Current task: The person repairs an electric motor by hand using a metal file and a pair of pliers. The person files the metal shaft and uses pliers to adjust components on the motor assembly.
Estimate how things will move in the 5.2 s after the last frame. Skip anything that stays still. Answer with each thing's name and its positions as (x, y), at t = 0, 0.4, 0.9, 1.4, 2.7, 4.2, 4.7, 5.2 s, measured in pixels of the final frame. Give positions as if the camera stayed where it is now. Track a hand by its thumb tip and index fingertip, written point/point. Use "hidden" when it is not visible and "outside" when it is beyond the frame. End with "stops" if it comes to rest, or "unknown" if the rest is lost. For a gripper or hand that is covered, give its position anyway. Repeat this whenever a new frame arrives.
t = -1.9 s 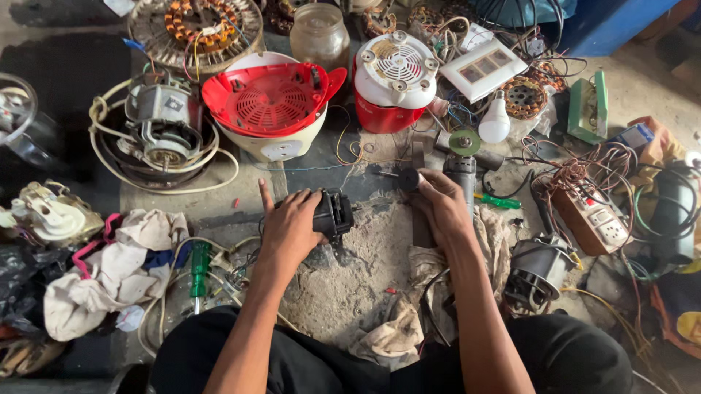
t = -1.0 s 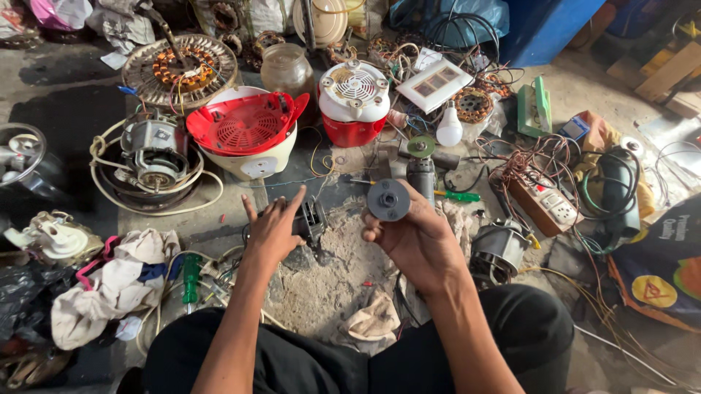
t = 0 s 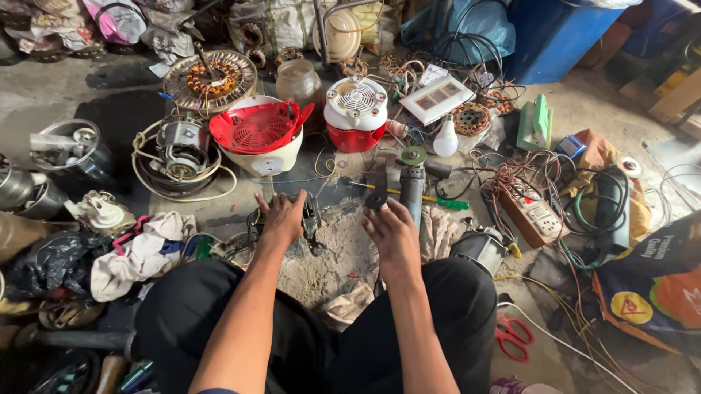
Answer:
small black electric motor: (294, 219) (286, 211) (267, 189) (255, 174) (252, 176) (265, 195) (260, 201) (270, 208)
round black plastic coupler: (376, 201) (374, 213) (344, 193) (332, 198) (328, 197) hidden hidden hidden
left hand: (292, 223)/(301, 191) (294, 223)/(304, 189) (292, 219)/(302, 187) (292, 211)/(300, 183) (293, 206)/(302, 184) (299, 220)/(302, 187) stops
right hand: (385, 208)/(384, 198) (381, 217)/(383, 209) (347, 192)/(347, 188) (332, 197)/(334, 193) (330, 199)/(329, 193) (390, 199)/(390, 190) (382, 260)/(380, 251) (530, 243)/(531, 234)

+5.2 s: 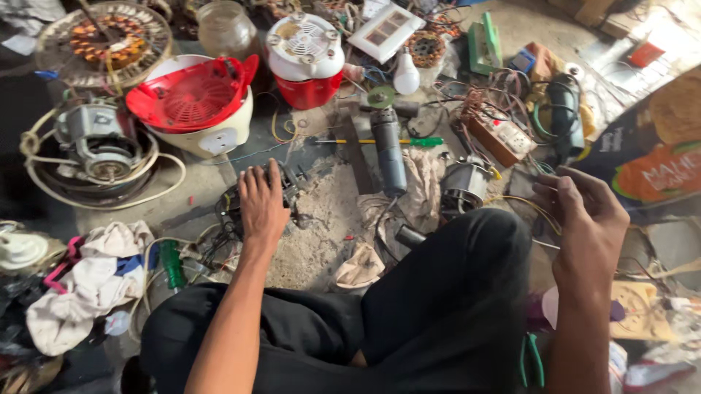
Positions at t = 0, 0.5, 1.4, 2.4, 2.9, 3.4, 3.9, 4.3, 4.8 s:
small black electric motor: (261, 201) (259, 201) (265, 199) (265, 205) (263, 210) (271, 194) (271, 194) (271, 194) (274, 187)
red-handled pliers: hidden hidden hidden hidden hidden hidden (385, 169) (403, 177) (384, 183)
left hand: (280, 202)/(269, 159) (286, 206)/(267, 162) (286, 203)/(270, 157) (284, 208)/(272, 160) (292, 209)/(280, 166) (354, 190)/(312, 142) (399, 206)/(375, 184) (309, 208)/(281, 164) (283, 186)/(271, 165)
right hand: (564, 180)/(558, 170) outside/(697, 230) (558, 272)/(544, 268) (464, 210)/(452, 216) (506, 210)/(508, 220) (640, 165)/(624, 163) (407, 130)/(378, 132) (418, 139)/(406, 149) (397, 154)/(385, 159)

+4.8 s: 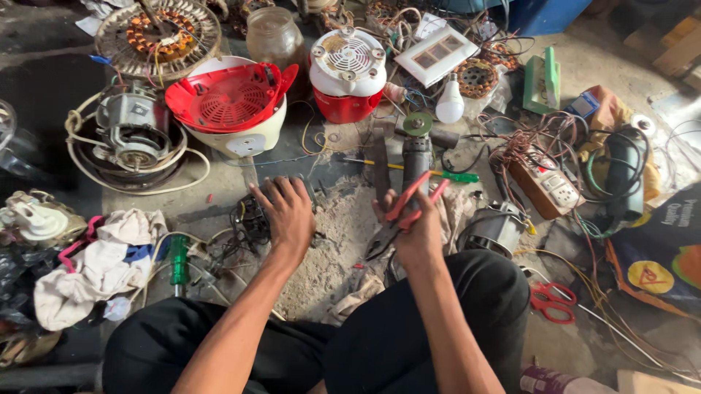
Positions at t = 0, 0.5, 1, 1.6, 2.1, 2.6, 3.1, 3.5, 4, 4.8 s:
small black electric motor: (276, 213) (247, 229) outside outside outside outside (153, 316) (218, 249) (240, 224) (221, 215)
red-handled pliers: (401, 217) (453, 197) (303, 284) (383, 286) (313, 255) (347, 255) (382, 168) (354, 248) (352, 253) (352, 253)
left hand: (298, 203)/(288, 180) (311, 208)/(258, 183) (328, 261)/(269, 223) (324, 265)/(263, 225) (321, 263)/(259, 226) (313, 261)/(252, 227) (309, 242)/(254, 206) (291, 237)/(268, 197) (280, 222)/(282, 195) (291, 217)/(286, 190)
right hand: (420, 189)/(406, 192) (480, 161)/(461, 160) (347, 229)/(323, 177) (429, 241)/(375, 209) (365, 193)/(344, 161) (367, 194)/(354, 162) (392, 166)/(380, 162) (360, 265)/(369, 232) (324, 218)/(323, 200) (321, 201)/(322, 192)

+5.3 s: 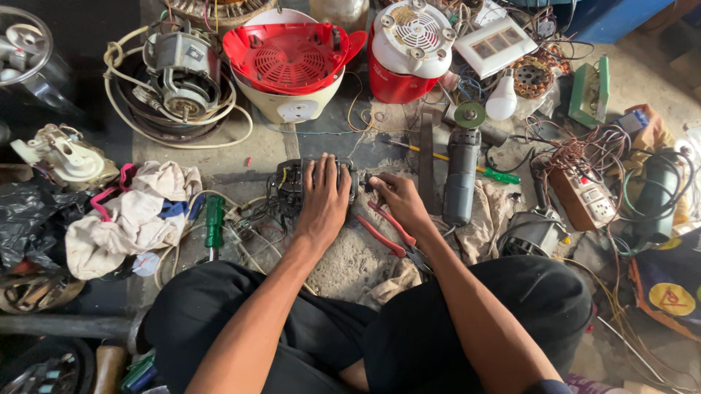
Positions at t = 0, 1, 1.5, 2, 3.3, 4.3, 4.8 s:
round black plastic coupler: (369, 183) (371, 177) (371, 179) (375, 179) (409, 167) (398, 197) hidden
right hand: (372, 180)/(372, 181) (365, 189)/(366, 173) (368, 191)/(368, 172) (368, 193)/(369, 172) (407, 186)/(408, 150) (401, 196)/(407, 174) (398, 196)/(388, 168)

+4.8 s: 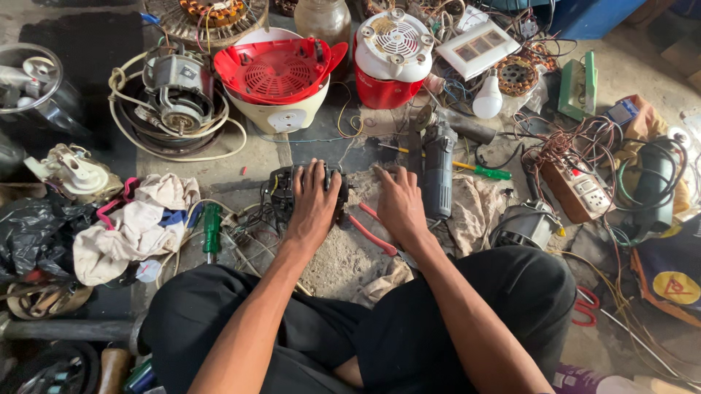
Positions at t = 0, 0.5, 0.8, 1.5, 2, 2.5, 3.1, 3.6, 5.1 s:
right hand: (385, 197)/(373, 170) (390, 218)/(369, 180) (372, 215)/(363, 175) (358, 218)/(362, 175) (358, 219)/(361, 177) (355, 218)/(367, 173) (370, 210)/(366, 174) (364, 206)/(360, 179) (356, 184)/(356, 182)

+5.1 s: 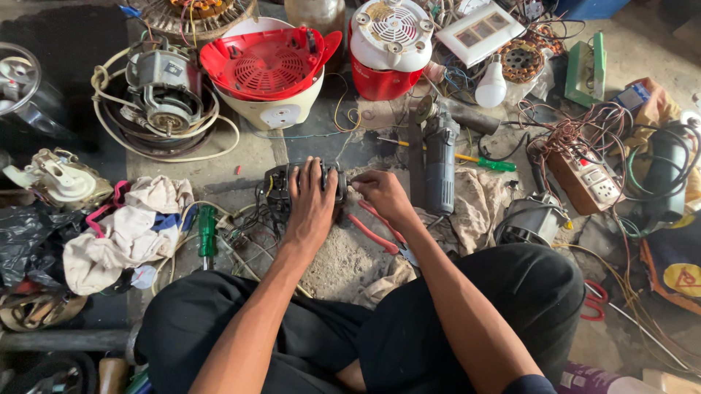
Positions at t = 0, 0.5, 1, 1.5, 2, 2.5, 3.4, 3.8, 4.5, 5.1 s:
small black electric motor: (305, 188) (303, 188) (302, 191) (297, 192) (297, 192) (293, 192) (295, 192) (293, 189) (295, 188) (289, 191)
flat metal file: (416, 164) (416, 164) (421, 164) (418, 170) (428, 192) (425, 143) (328, 177) (305, 159) (311, 152) (323, 159)
left hand: (325, 197)/(331, 169) (325, 200)/(331, 166) (321, 200)/(328, 166) (318, 197)/(313, 160) (316, 195)/(314, 159) (318, 187)/(311, 159) stops
right hand: (355, 184)/(356, 181) (393, 168)/(393, 171) (406, 197)/(417, 180) (406, 194)/(424, 189) (404, 201)/(418, 225) (403, 175)/(428, 156) (359, 226)/(356, 191) (352, 222)/(351, 185) (351, 224)/(352, 184) (366, 215)/(366, 177)

